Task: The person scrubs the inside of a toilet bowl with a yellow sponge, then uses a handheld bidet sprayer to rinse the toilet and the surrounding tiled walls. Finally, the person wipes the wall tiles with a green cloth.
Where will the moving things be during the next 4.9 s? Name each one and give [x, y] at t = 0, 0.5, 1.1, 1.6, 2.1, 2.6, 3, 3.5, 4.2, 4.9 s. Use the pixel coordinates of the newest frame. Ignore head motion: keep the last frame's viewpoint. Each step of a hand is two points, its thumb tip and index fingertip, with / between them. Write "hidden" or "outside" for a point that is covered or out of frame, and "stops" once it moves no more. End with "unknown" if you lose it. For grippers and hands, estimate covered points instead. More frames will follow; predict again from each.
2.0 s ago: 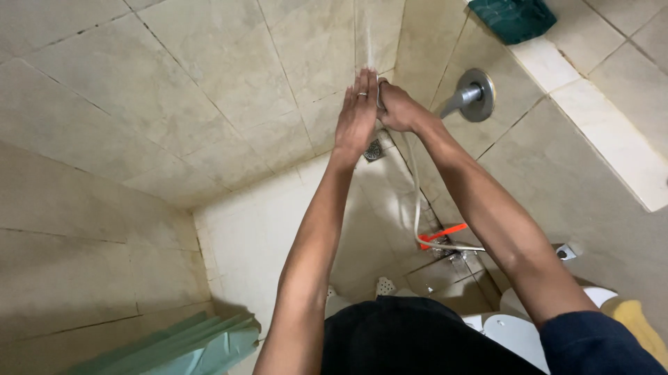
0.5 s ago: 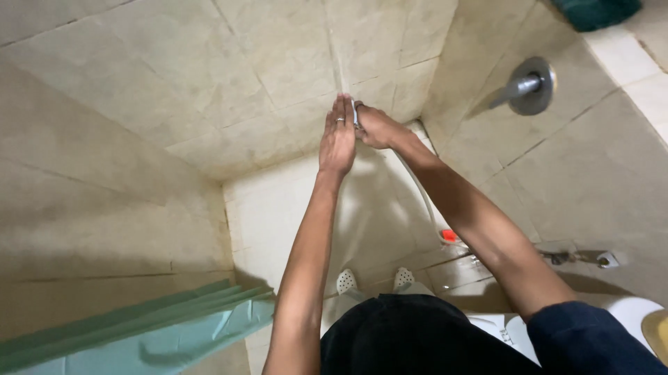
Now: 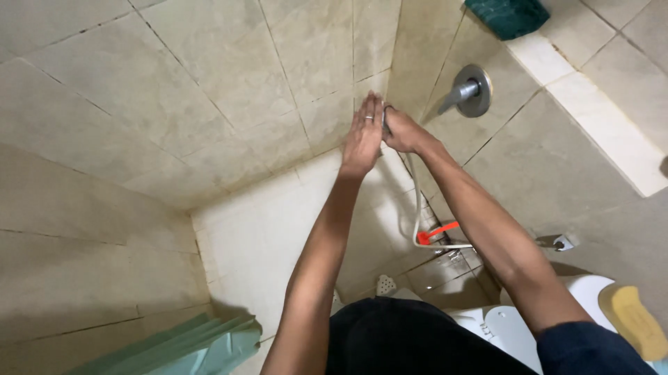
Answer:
handheld bidet sprayer with white hose: [386, 120] [380, 124] [286, 159] [287, 163] [361, 144] [402, 142] [353, 150] [300, 167] [367, 156] [388, 147]
left hand: [375, 136]/[375, 97] [370, 128]/[371, 98] [272, 177]/[267, 143] [275, 176]/[268, 148] [347, 153]/[351, 125] [389, 144]/[394, 117] [339, 156]/[340, 130] [287, 181]/[284, 153] [355, 160]/[358, 135] [376, 151]/[379, 124]
right hand: [378, 132]/[375, 116] [374, 130]/[371, 114] [284, 169]/[280, 158] [285, 175]/[281, 158] [354, 154]/[354, 142] [396, 148]/[397, 138] [350, 157]/[349, 150] [296, 184]/[291, 167] [359, 163]/[357, 150] [382, 153]/[382, 140]

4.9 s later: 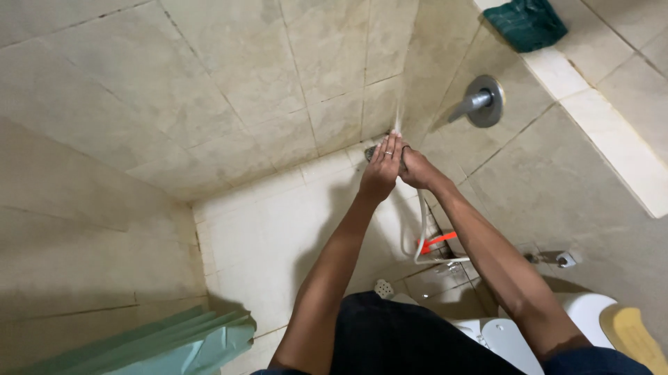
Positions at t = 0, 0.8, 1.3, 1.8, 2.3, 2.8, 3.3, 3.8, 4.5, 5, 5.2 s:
handheld bidet sprayer with white hose: [403, 158] [302, 178] [337, 163] [400, 132] [374, 93] [314, 94] [392, 90] [431, 86] [295, 113] [263, 120] [291, 104]
left hand: [392, 161]/[398, 136] [288, 192]/[287, 162] [321, 171]/[324, 143] [386, 135]/[394, 103] [363, 100]/[367, 63] [298, 112]/[300, 71] [377, 100]/[388, 63] [415, 88]/[428, 51] [279, 130]/[277, 86] [250, 138]/[244, 94] [279, 117]/[273, 77]
right hand: [397, 164]/[396, 151] [296, 192]/[297, 177] [329, 175]/[324, 158] [395, 139]/[396, 127] [370, 105]/[371, 89] [312, 111]/[303, 92] [390, 98]/[382, 74] [428, 91]/[423, 74] [295, 122]/[286, 104] [267, 132]/[258, 114] [292, 115]/[281, 95]

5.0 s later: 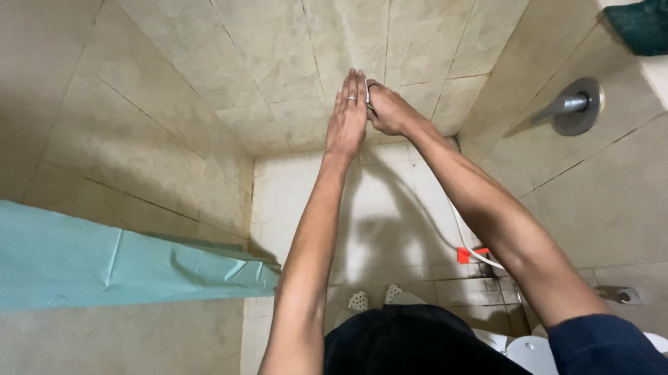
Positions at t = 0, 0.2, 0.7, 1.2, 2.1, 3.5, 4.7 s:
handheld bidet sprayer with white hose: [368, 99] [398, 90] [504, 77] [490, 79] [342, 123] [452, 122] [275, 196]
left hand: [350, 113]/[359, 71] [382, 100]/[390, 61] [481, 80]/[504, 40] [470, 84]/[491, 44] [327, 135]/[331, 100] [440, 122]/[454, 88] [266, 212]/[258, 183]
right hand: [369, 111]/[365, 92] [396, 100]/[391, 79] [497, 86]/[497, 62] [480, 88]/[484, 58] [344, 134]/[338, 114] [447, 127]/[449, 101] [279, 207]/[272, 187]

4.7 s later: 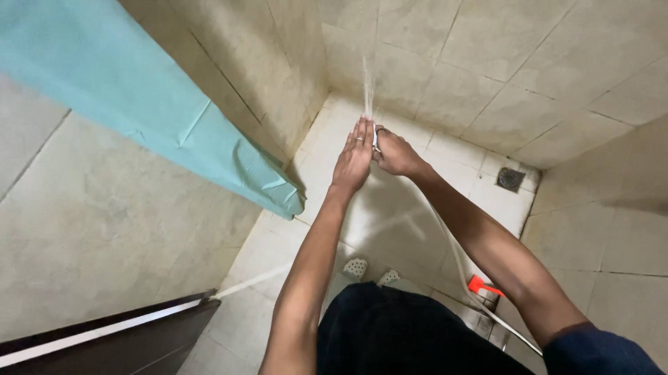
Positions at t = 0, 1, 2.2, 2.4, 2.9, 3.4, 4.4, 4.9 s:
handheld bidet sprayer with white hose: [376, 141] [375, 146] [458, 152] [423, 153] [345, 169] [356, 171] [404, 172] [346, 175]
left hand: [360, 151]/[368, 119] [361, 158]/[368, 124] [432, 159]/[460, 124] [396, 169]/[420, 128] [328, 190]/[333, 151] [337, 189]/[344, 152] [379, 186]/[399, 147] [329, 193]/[334, 154]
right hand: [375, 152]/[377, 130] [373, 158]/[376, 139] [451, 164]/[461, 130] [419, 166]/[422, 134] [346, 186]/[351, 168] [356, 187]/[360, 168] [400, 183]/[400, 154] [345, 189]/[347, 166]

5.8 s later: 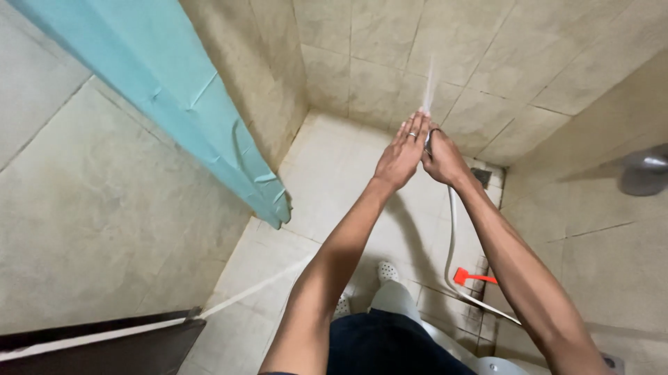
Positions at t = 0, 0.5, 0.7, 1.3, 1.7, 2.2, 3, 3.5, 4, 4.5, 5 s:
handheld bidet sprayer with white hose: [428, 143] [415, 145] [372, 150] [329, 170] [365, 168] [374, 157] [313, 172] [313, 166] [320, 163] [392, 149] [496, 163]
left hand: [409, 148]/[426, 113] [397, 149]/[411, 118] [354, 160]/[364, 125] [316, 187]/[317, 151] [347, 182]/[355, 148] [356, 168]/[367, 135] [302, 183]/[298, 152] [299, 183]/[296, 147] [302, 184]/[304, 143] [369, 162]/[386, 123] [471, 163]/[502, 133]
right hand: [422, 148]/[425, 124] [410, 150]/[413, 121] [369, 158]/[370, 141] [328, 182]/[326, 160] [361, 177]/[360, 161] [373, 166]/[374, 147] [313, 183]/[307, 161] [312, 178]/[305, 151] [322, 175]/[315, 152] [387, 161]/[388, 131] [484, 167]/[497, 138]

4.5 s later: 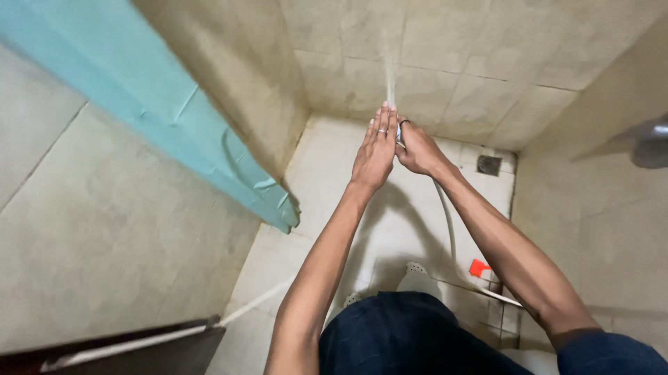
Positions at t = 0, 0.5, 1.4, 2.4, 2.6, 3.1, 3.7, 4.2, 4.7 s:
handheld bidet sprayer with white hose: [399, 133] [509, 136] outside outside outside hidden hidden outside outside
left hand: [377, 148]/[391, 107] [479, 141]/[508, 107] [666, 221]/outside outside outside outside outside outside outside
right hand: [395, 145]/[394, 115] [493, 144]/[504, 114] [654, 216]/outside outside outside outside outside outside [661, 364]/outside

